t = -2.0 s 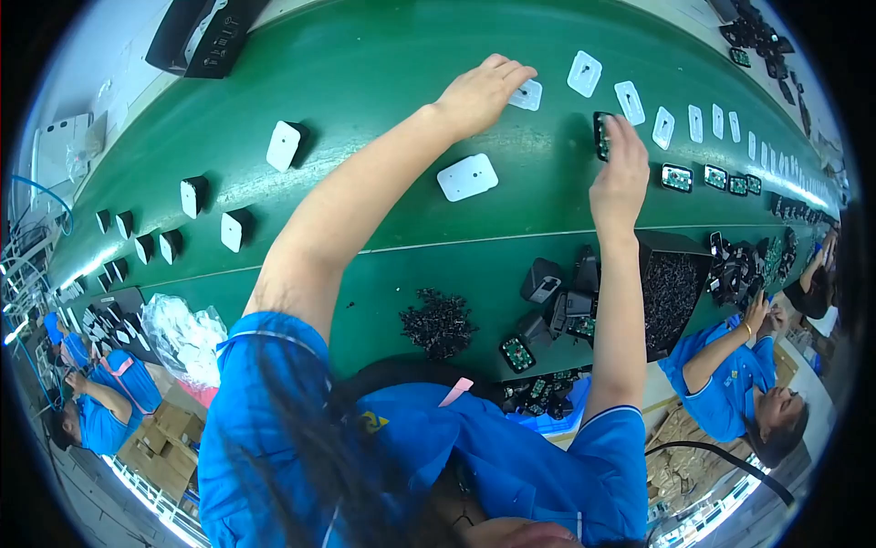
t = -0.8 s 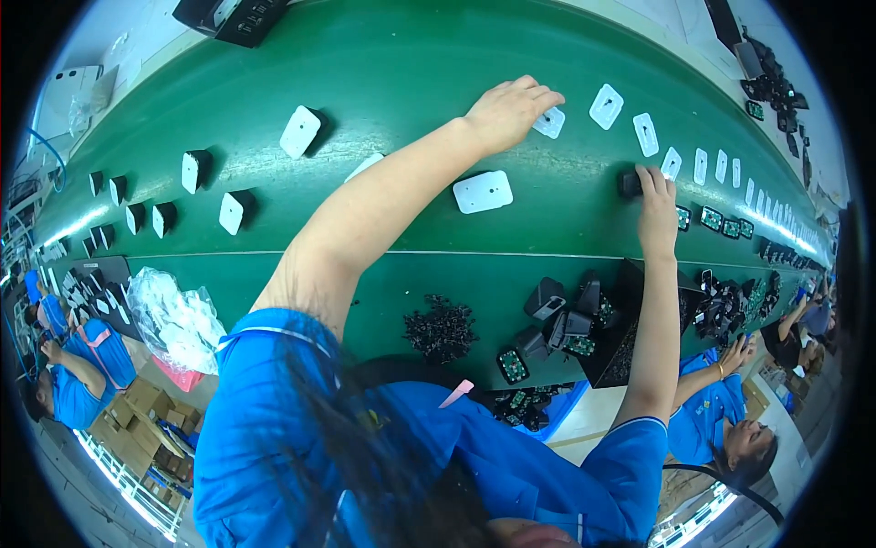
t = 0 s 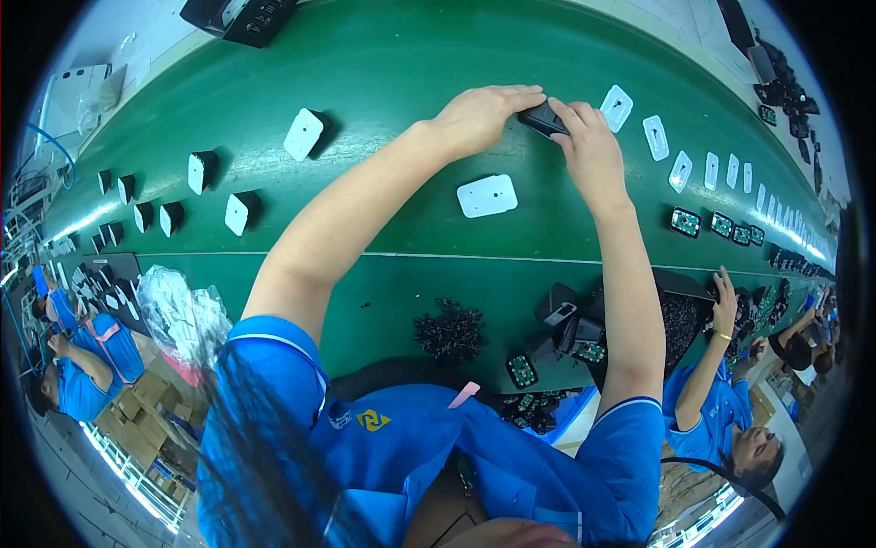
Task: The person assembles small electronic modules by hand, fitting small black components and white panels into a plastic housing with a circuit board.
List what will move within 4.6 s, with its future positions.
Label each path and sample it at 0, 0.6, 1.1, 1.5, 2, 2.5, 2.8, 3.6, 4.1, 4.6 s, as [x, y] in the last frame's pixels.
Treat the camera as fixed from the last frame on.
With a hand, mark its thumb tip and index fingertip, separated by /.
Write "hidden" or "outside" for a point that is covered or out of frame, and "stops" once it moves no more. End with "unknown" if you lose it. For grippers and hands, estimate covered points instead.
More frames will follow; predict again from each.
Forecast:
white plastic panel: hidden hidden [522, 99] [497, 88] [485, 108] stops
white plastic panel: [616, 107] [616, 107] [616, 107] [616, 107] [607, 101] [589, 181] [571, 179] [567, 148] [564, 131] [539, 124]
black housing with circuit board: [543, 118] [556, 117] [501, 101] [477, 87] [488, 119] stops
black housing with circuit board: [557, 304] [557, 304] [557, 304] [557, 304] [551, 288] [613, 184] [583, 175] [585, 173] [541, 130] [539, 136]
black housing with circuit board: [602, 299] [602, 299] [602, 299] [602, 299] [602, 299] [602, 299] [602, 299] [602, 299] [606, 292] [593, 314]
left hand: [490, 111]/[540, 98] [506, 122]/[536, 90] [488, 91]/[457, 109] [463, 74]/[423, 74] [602, 123]/[566, 75] [560, 177]/[583, 154] [535, 156]/[581, 149] [547, 177]/[568, 152] [553, 120]/[527, 115] [579, 325]/[584, 280]
right hand: [559, 137]/[552, 101] [547, 121]/[543, 92] [650, 175]/[655, 154] [639, 284]/[641, 260] [547, 303]/[565, 276] [614, 203]/[632, 178] [593, 194]/[601, 166] [586, 174]/[587, 149] [582, 294]/[614, 273] [579, 323]/[606, 297]

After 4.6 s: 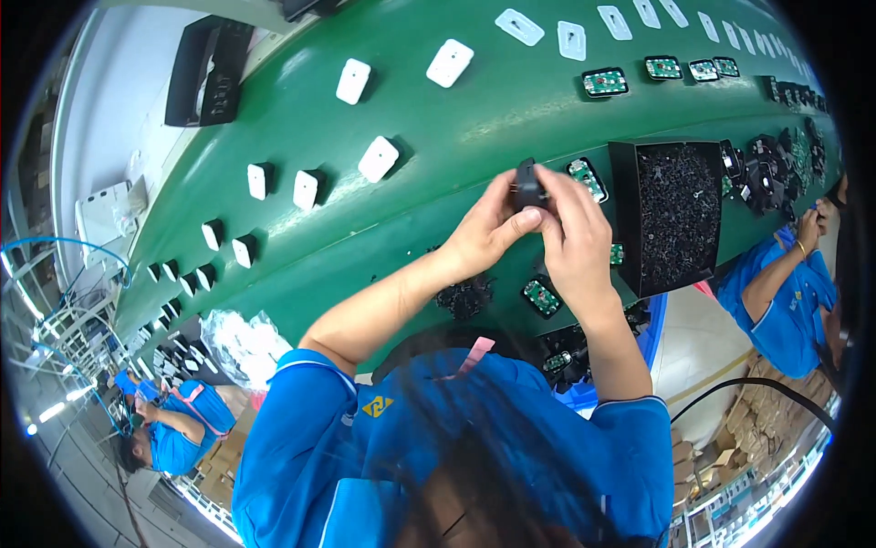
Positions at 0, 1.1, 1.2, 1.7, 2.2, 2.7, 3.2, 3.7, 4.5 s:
white plastic panel: [519, 26] [519, 26] [519, 26] [519, 26] [519, 26] [486, 24] [486, 115] [450, 138] hidden
black housing with circuit board: [527, 188] [483, 285] [483, 282] [494, 286] [558, 187] [538, 176] [522, 129] [471, 129] [478, 137]
left hand: [533, 210]/[535, 173] [501, 305]/[488, 236] [501, 304]/[490, 239] [514, 321]/[504, 247] [538, 129]/[573, 190] [518, 57]/[499, 33] [482, 139]/[487, 101] [439, 156]/[446, 116] [462, 161]/[468, 125]
right hand: [537, 211]/[543, 169] [503, 306]/[503, 275] [507, 294]/[506, 276] [512, 276]/[513, 269] [595, 159]/[551, 142] [566, 150]/[534, 146] [521, 148]/[531, 112] [499, 140]/[484, 113] [489, 143]/[471, 121]

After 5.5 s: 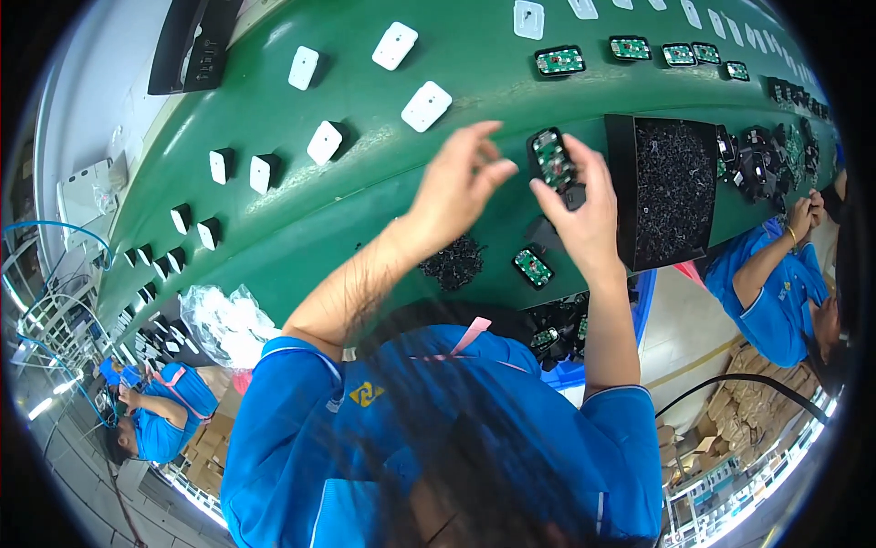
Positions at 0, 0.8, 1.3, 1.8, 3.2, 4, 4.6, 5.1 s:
white plastic panel: [528, 19] [528, 19] [528, 19] [528, 19] outside [461, 9] [461, 23] [452, 26]
black housing with circuit board: [552, 159] [538, 226] [483, 226] [493, 212] outside outside [452, 34] [456, 38]
black housing with circuit board: [558, 60] [558, 60] [558, 60] [558, 60] [558, 60] [558, 60] [524, 74] [540, 92]
left hand: [508, 170]/[496, 127] [542, 265]/[533, 185] [490, 241]/[484, 181] [502, 259]/[496, 168] outside [463, 19]/outside [458, 26]/[451, 33] [446, 32]/[432, 30]
right hand: [538, 185]/[566, 140] [549, 227]/[565, 222] [508, 222]/[513, 212] [508, 205]/[519, 194] [505, 5]/outside [484, 4]/outside [520, 100]/[527, 66] [548, 89]/[561, 90]

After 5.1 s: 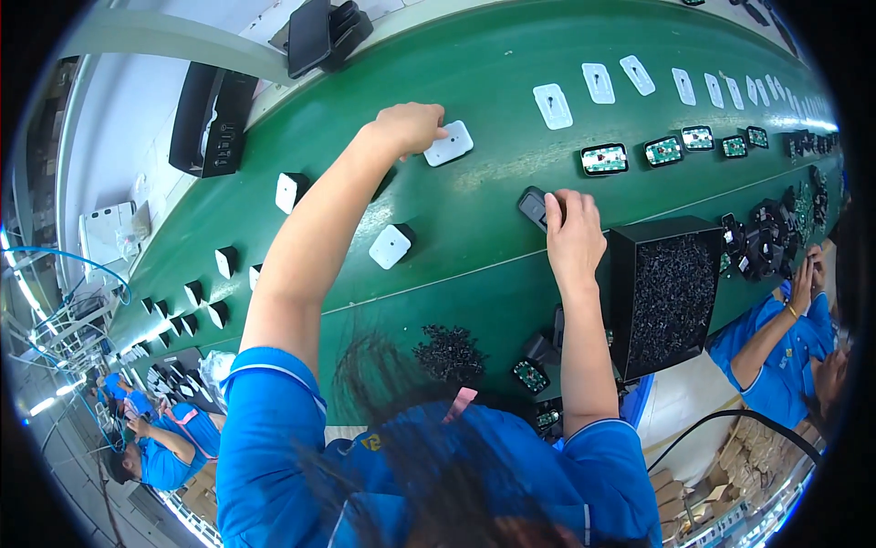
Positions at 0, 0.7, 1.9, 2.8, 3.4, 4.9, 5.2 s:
white plastic panel: [448, 142] [396, 155] stops
white plastic panel: [552, 105] [555, 91] hidden hidden [510, 206] [454, 217] [454, 217]
white plastic panel: [598, 84] [598, 84] [598, 84] [598, 84] hidden [554, 83] [529, 94]
black housing with circuit board: [452, 158] [433, 165] stops
black housing with circuit board: [538, 208] [543, 209] [530, 191] [518, 193] [500, 191] [470, 205] [470, 205]
black housing with circuit board: [558, 326] [558, 326] [558, 326] [558, 326] [558, 326] [584, 198] [554, 93]
left hand: [447, 136]/[434, 129] [560, 118]/[537, 91] [492, 209]/[530, 180] [477, 209]/[517, 183] [498, 203]/[486, 187] [528, 86]/[530, 70] [516, 90]/[536, 66]
right hand: [548, 199]/[562, 197] [546, 231]/[562, 207] [546, 209]/[539, 182] [535, 209]/[527, 186] [565, 225]/[570, 200] [587, 223]/[605, 197] [564, 106]/[570, 82]

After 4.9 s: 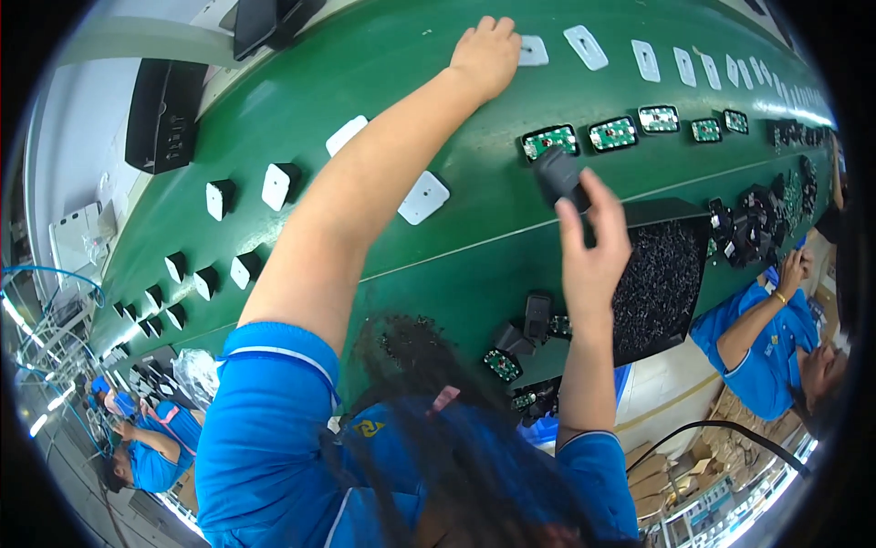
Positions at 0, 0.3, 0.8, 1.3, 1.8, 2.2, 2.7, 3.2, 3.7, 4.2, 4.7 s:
white plastic panel: [530, 51] [501, 62] [500, 61] [499, 60] [498, 59] [454, 73] [434, 78] stops
white plastic panel: [586, 47] [586, 47] [586, 47] [586, 47] [586, 47] [586, 47] [577, 48] [552, 50] [540, 60] hidden hidden
black housing with circuit board: [561, 179] [531, 61] [503, 60] [501, 64] [495, 44] [449, 86] stops
black housing with circuit board: [549, 142] [549, 142] [549, 142] [549, 142] [549, 142] [532, 143] [628, 51] [594, 45] [570, 47] [533, 72] [542, 67]
left hand: [500, 54]/[504, 37] [486, 58]/[509, 33] [457, 61]/[494, 43] [463, 74]/[496, 48] [488, 59]/[469, 53] [443, 66]/[417, 61] [576, 79]/[572, 63] [535, 74]/[538, 57] [519, 86]/[537, 52] [489, 96]/[519, 59] [519, 91]/[517, 67]
right hand: [564, 205]/[585, 176] [540, 75]/[547, 49] [520, 67]/[514, 43] [515, 71]/[504, 48] [515, 78]/[523, 38] [535, 167]/[534, 121] [652, 57]/[638, 36] [606, 26]/[609, 30] [589, 67]/[583, 38] [556, 86]/[538, 62] [547, 75]/[530, 51]

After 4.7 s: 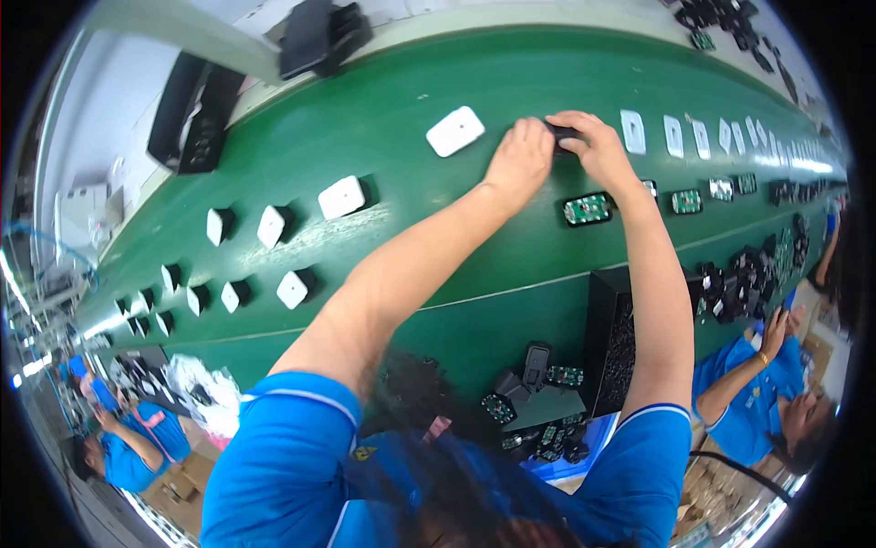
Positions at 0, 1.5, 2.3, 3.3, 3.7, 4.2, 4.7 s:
black housing with circuit board: [563, 137] hidden hidden [415, 207] stops
left hand: [537, 155]/[537, 132] [315, 394]/[307, 384] [300, 409]/[307, 410] [155, 437]/[143, 439] [274, 393]/[249, 407] [256, 415]/[234, 412] [213, 384]/[202, 385]
right hand: [565, 144]/[552, 119] [441, 454]/[434, 457] [422, 401]/[433, 395] [407, 360]/[417, 354] [421, 379]/[430, 375] [330, 442]/[331, 435] [290, 426]/[283, 422]

